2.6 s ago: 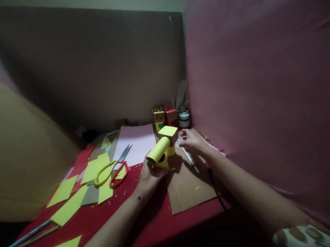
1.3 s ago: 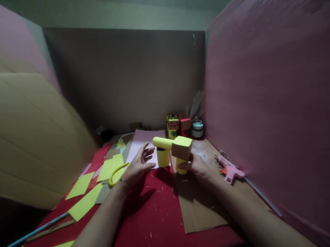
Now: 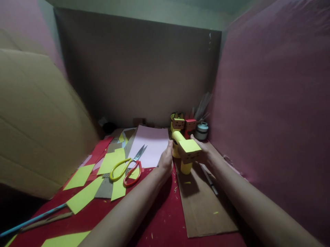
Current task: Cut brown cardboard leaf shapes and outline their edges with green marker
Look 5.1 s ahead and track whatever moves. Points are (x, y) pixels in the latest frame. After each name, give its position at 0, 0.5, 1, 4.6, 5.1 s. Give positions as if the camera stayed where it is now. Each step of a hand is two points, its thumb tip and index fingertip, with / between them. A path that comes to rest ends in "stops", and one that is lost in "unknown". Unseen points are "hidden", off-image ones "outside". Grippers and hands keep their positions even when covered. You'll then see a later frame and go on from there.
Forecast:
right hand: (186, 138)/(183, 137) (187, 140)/(185, 140) (186, 140)/(184, 140) (195, 163)/(188, 157) (185, 175)/(179, 164)

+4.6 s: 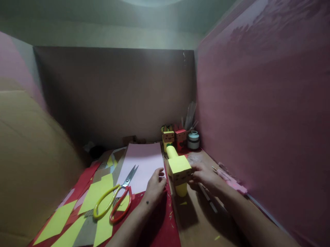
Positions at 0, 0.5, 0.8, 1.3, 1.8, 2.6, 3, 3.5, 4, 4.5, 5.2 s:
left hand: (168, 172)/(167, 169) (180, 186)/(181, 182) (181, 188)/(182, 182) (179, 187)/(178, 181) (177, 186)/(176, 181) (172, 179)/(171, 177) stops
right hand: (188, 181)/(180, 174) (180, 197)/(173, 183) (180, 195)/(173, 180) (175, 194)/(173, 179) (180, 191)/(176, 177) (182, 189)/(180, 180) (182, 191)/(179, 182) (183, 191)/(180, 181) (182, 192)/(180, 179) (181, 190)/(180, 178) (180, 191)/(177, 177)

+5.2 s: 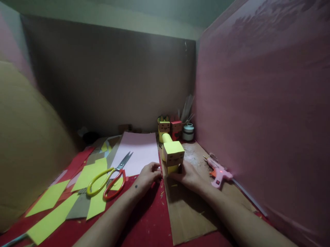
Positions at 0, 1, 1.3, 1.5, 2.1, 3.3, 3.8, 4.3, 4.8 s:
left hand: (165, 166)/(165, 165) (161, 167)/(162, 168) (162, 166)/(162, 166) (158, 163)/(159, 164) (155, 159)/(156, 159) (157, 161)/(158, 161) (158, 158)/(158, 157) (152, 150)/(153, 150) outside/(49, 234)
right hand: (171, 175)/(169, 163) (169, 175)/(168, 163) (170, 175)/(169, 163) (169, 175)/(168, 164) (171, 174)/(170, 165) (179, 171)/(175, 161) unknown

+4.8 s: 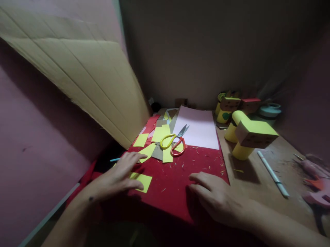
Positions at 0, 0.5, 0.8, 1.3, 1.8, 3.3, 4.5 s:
small brown cardboard piece: hidden hidden hidden hidden (158, 132) (207, 154) (207, 158)
left hand: (145, 180)/(147, 158) (150, 152)/(149, 147) (160, 140)/(158, 138) (160, 134)/(158, 132) (159, 144)/(157, 139) (199, 158)/(196, 161) (178, 143)/(175, 138)
right hand: (199, 189)/(191, 189) (201, 181)/(192, 186) (202, 180)/(194, 184) (201, 180)/(197, 185) (202, 181)/(197, 185) (206, 162)/(201, 157) (210, 159)/(204, 156)

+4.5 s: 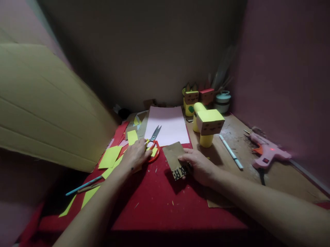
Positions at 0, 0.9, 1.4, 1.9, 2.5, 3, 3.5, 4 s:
scissors with red and yellow handles: (152, 143) hidden hidden (153, 177) (155, 175) (156, 174) stops
small brown cardboard piece: (175, 158) (170, 143) (172, 138) (171, 140) (171, 140) (170, 140) (168, 143) (168, 144)
right hand: (177, 159)/(172, 157) (177, 153)/(176, 147) (179, 148)/(184, 146) (178, 152)/(178, 147) (178, 153)/(176, 147) (179, 154)/(176, 147) (178, 156)/(175, 149) (177, 157)/(175, 151)

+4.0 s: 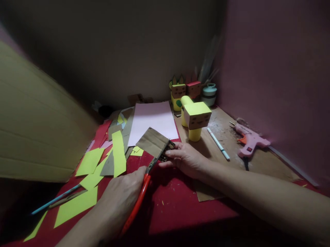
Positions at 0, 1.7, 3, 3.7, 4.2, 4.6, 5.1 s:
scissors with red and yellow handles: (147, 174) (105, 181) (138, 144) stops
small brown cardboard piece: (154, 143) (152, 166) (159, 149) stops
left hand: (149, 185)/(152, 178) (109, 170)/(118, 174) (152, 145)/(147, 137) (154, 149)/(149, 140) (153, 148)/(148, 139) (153, 148)/(149, 139) (150, 145)/(151, 139)
right hand: (164, 156)/(162, 149) (163, 172)/(153, 162) (166, 160)/(161, 148) (166, 154)/(164, 149) (166, 159)/(162, 151) (167, 157)/(165, 148) (169, 152)/(167, 145)

